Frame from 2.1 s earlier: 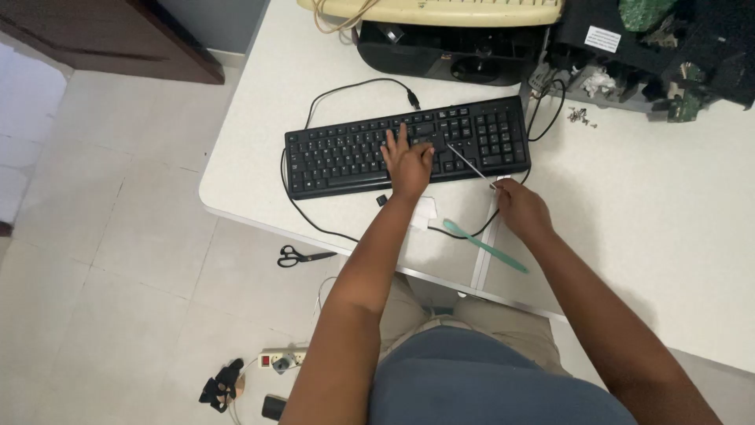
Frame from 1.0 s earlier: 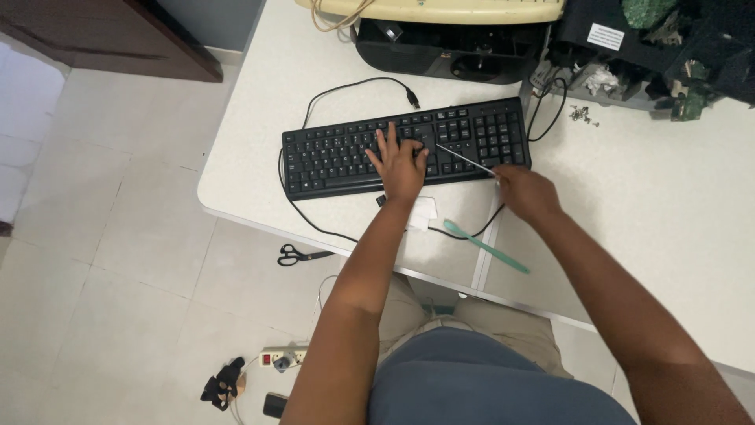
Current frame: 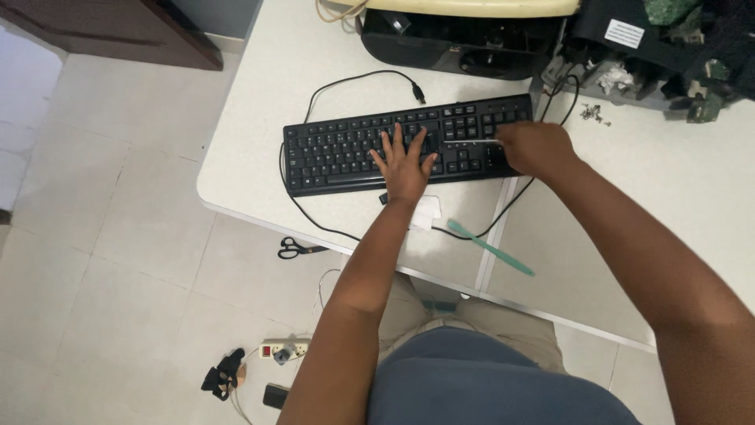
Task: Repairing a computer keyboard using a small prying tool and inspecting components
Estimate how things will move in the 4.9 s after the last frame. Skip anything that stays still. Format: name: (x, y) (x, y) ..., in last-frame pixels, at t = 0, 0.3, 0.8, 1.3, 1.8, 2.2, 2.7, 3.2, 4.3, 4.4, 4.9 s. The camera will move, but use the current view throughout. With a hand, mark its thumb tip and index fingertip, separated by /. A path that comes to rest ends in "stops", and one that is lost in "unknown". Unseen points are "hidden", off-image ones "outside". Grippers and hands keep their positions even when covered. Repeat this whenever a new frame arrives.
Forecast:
red-handled screwdriver: (494, 142) (467, 129) (437, 130) (493, 174) (490, 181) (492, 181) (493, 184) (490, 184) (483, 167) (480, 169) (540, 241)
large black Enter keycap: (431, 142) (431, 142) (431, 142) (433, 143) (435, 144) hidden hidden hidden (413, 201) stops
left hand: (435, 155)/(423, 130) (434, 156)/(425, 131) (434, 155)/(428, 125) (441, 155)/(437, 128) (439, 155)/(428, 134) (437, 158)/(432, 131) (436, 153)/(431, 128) (408, 127)/(408, 122) (420, 207)/(411, 192) (422, 209)/(417, 197) (411, 203)/(405, 188)
right hand: (505, 136)/(499, 141) (482, 123)/(489, 132) (452, 121)/(460, 123) (496, 175)/(489, 170) (494, 188)/(488, 181) (493, 186)/(488, 178) (492, 186)/(486, 179) (493, 185)/(487, 179) (492, 169)/(487, 165) (488, 169)/(485, 167) (564, 246)/(553, 233)

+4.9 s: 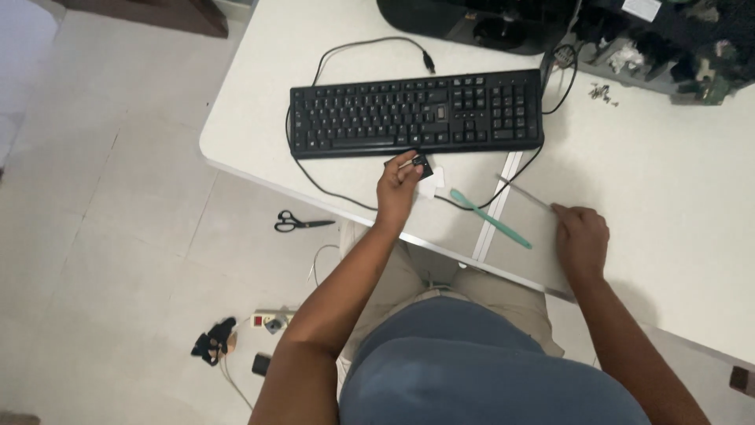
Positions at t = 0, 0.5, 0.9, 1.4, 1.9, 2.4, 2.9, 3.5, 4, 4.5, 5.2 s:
red-handled screwdriver: (544, 204) (552, 220) stops
green toothbrush: (491, 220) (485, 210) (487, 210) (498, 216) (494, 164) (473, 124) (460, 126) (467, 121) (458, 125) (467, 126) (474, 120)
large black Enter keycap: (421, 166) (440, 202) (390, 184) (361, 175) (356, 173) stops
left hand: (416, 168)/(411, 153) (436, 200)/(429, 194) (390, 186)/(380, 178) (377, 181)/(362, 172) (391, 174)/(381, 151) (406, 173)/(395, 149) stops
right hand: (564, 220)/(554, 207) (495, 225)/(494, 212) (495, 223)/(492, 215) (507, 225)/(502, 214) (505, 179)/(497, 160) (489, 140)/(475, 121) (471, 152)/(459, 137) (477, 133)/(465, 121) (468, 138)/(456, 126) (477, 146)/(465, 126) (486, 135)/(476, 120)

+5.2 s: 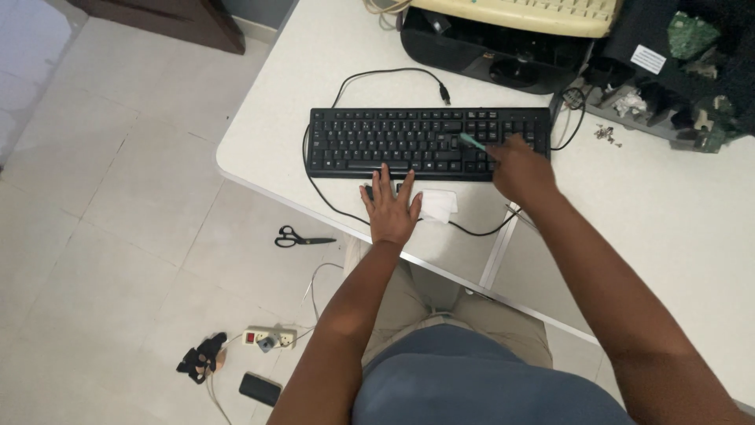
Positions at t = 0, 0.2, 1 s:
right hand: (500, 165)/(491, 150) (494, 176)/(482, 165) (515, 137)/(491, 135)

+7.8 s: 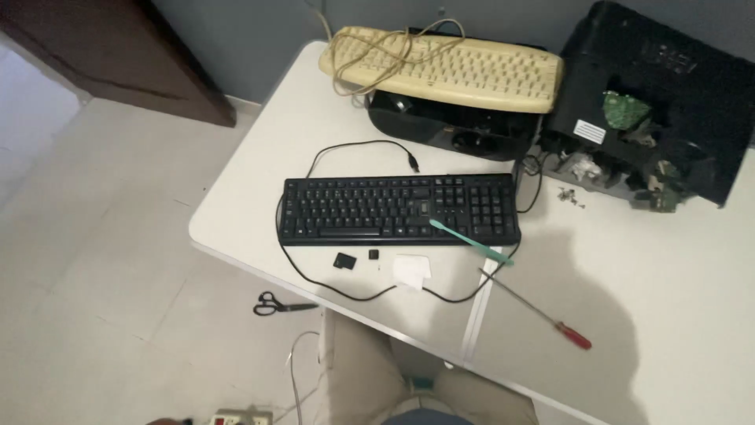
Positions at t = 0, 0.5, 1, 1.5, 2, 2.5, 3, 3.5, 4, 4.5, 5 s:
green toothbrush: (472, 243) (472, 243) (472, 243) (472, 243) (446, 213) (435, 185) (435, 182) (431, 185) (436, 190) (447, 179) (472, 293)

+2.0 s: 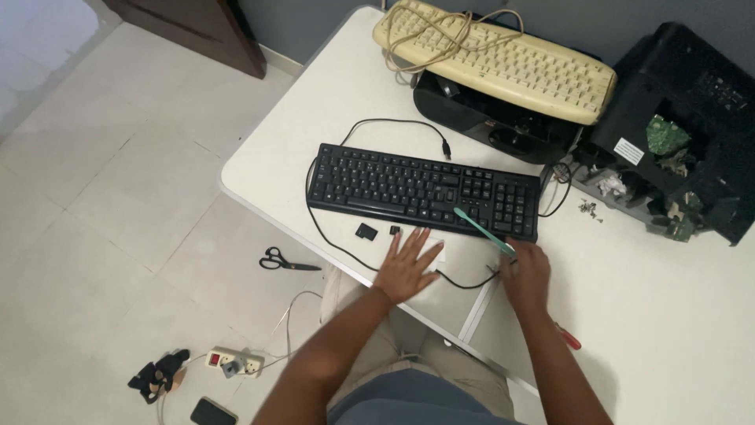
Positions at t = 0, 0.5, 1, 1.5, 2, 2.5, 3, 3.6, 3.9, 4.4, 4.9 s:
green toothbrush: (488, 234) (487, 207) (484, 204) (478, 206) (483, 211) (499, 205) (493, 309) (488, 290) stops
left hand: (442, 273)/(443, 242) (444, 267)/(438, 234) (443, 267)/(436, 236) (444, 265)/(436, 236) (444, 267)/(436, 238) (446, 267)/(438, 237) (325, 242)/(318, 252) (324, 243)/(329, 251) stops
right hand: (507, 258)/(509, 244) (502, 233)/(502, 221) (499, 210)/(493, 201) (502, 205)/(493, 197) (502, 216)/(494, 206) (510, 219)/(505, 207) (503, 326)/(499, 311) (496, 327)/(491, 315) stops

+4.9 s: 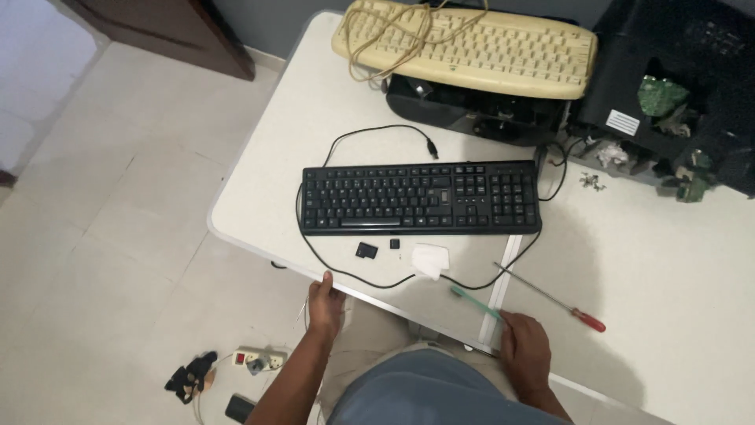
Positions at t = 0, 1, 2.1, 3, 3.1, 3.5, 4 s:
green toothbrush: (491, 312) (480, 204) (480, 190) (482, 188) (478, 186) (476, 187) (470, 187)
left hand: (327, 273)/(332, 282) (458, 294)/(460, 264) (457, 292)/(457, 268) stops
right hand: (509, 329)/(503, 313) (500, 209)/(488, 200) (500, 194)/(487, 189) (501, 191)/(489, 184) (500, 189)/(487, 182) (497, 190)/(486, 184) (488, 188)/(475, 180)

